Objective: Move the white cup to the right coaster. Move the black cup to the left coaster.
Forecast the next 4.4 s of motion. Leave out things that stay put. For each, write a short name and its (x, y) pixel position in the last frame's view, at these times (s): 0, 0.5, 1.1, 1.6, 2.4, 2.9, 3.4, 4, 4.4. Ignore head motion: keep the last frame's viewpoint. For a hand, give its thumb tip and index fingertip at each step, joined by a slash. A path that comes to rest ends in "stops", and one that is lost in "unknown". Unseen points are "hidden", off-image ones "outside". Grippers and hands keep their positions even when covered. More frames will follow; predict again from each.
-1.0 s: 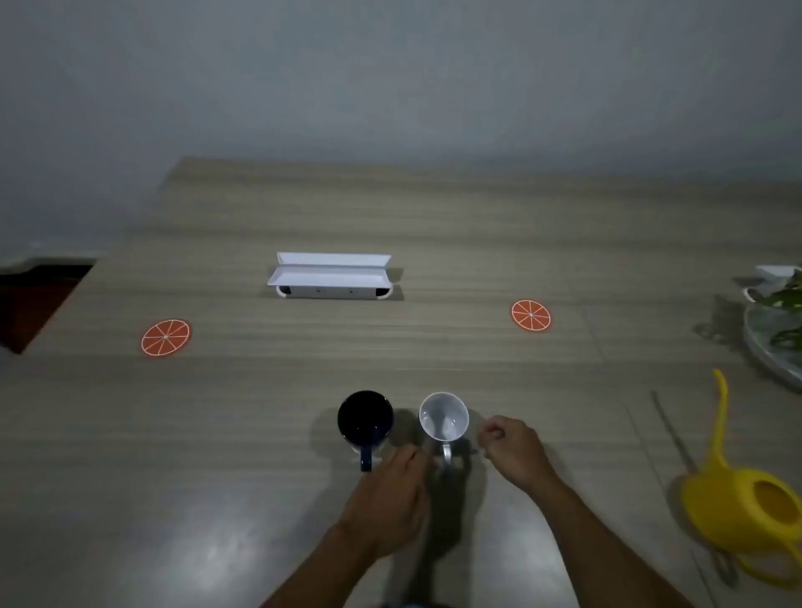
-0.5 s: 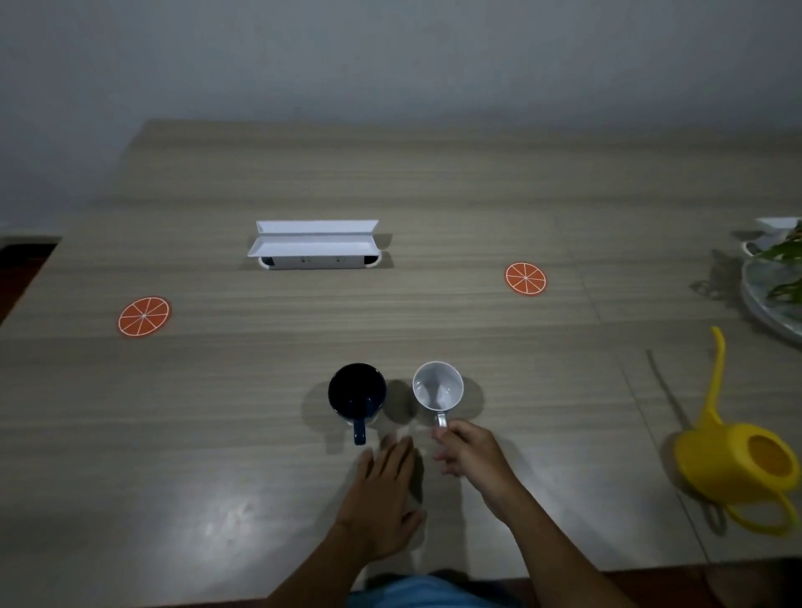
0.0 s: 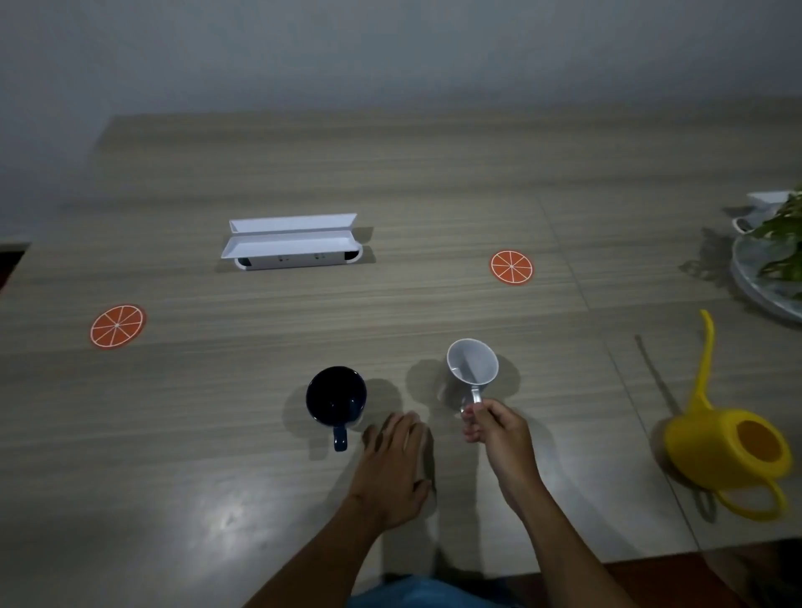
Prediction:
white cup: (471, 369) (510, 312) (525, 249) (521, 250) (523, 255) stops
left hand: (428, 477)/(420, 419) (467, 369)/(439, 324) (465, 353)/(439, 318) (463, 355)/(438, 321) (464, 354)/(439, 321) (455, 400)/(439, 367) (368, 483)/(372, 448) (337, 449)/(342, 450) (331, 440)/(345, 444)
right hand: (477, 409)/(463, 415) (514, 341)/(501, 341) (531, 272)/(523, 269) (527, 268)/(519, 266) (528, 277)/(527, 270) (490, 371)/(485, 356) (412, 443)/(422, 404) (406, 452)/(422, 406) (402, 453)/(418, 408)

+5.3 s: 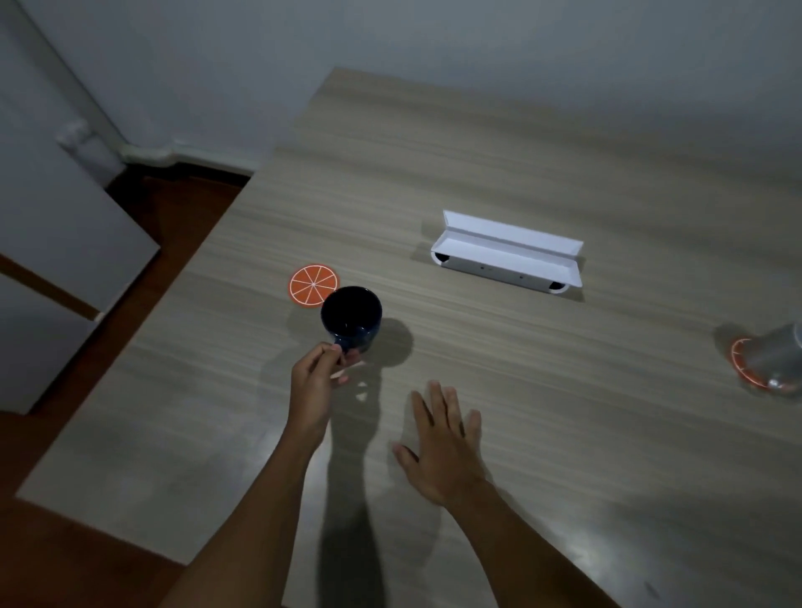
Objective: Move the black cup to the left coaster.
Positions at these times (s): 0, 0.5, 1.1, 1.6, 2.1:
black cup: (352, 318) (307, 270) (302, 261) stops
left hand: (338, 352)/(347, 360) (294, 299)/(302, 300) (289, 288)/(294, 296) stops

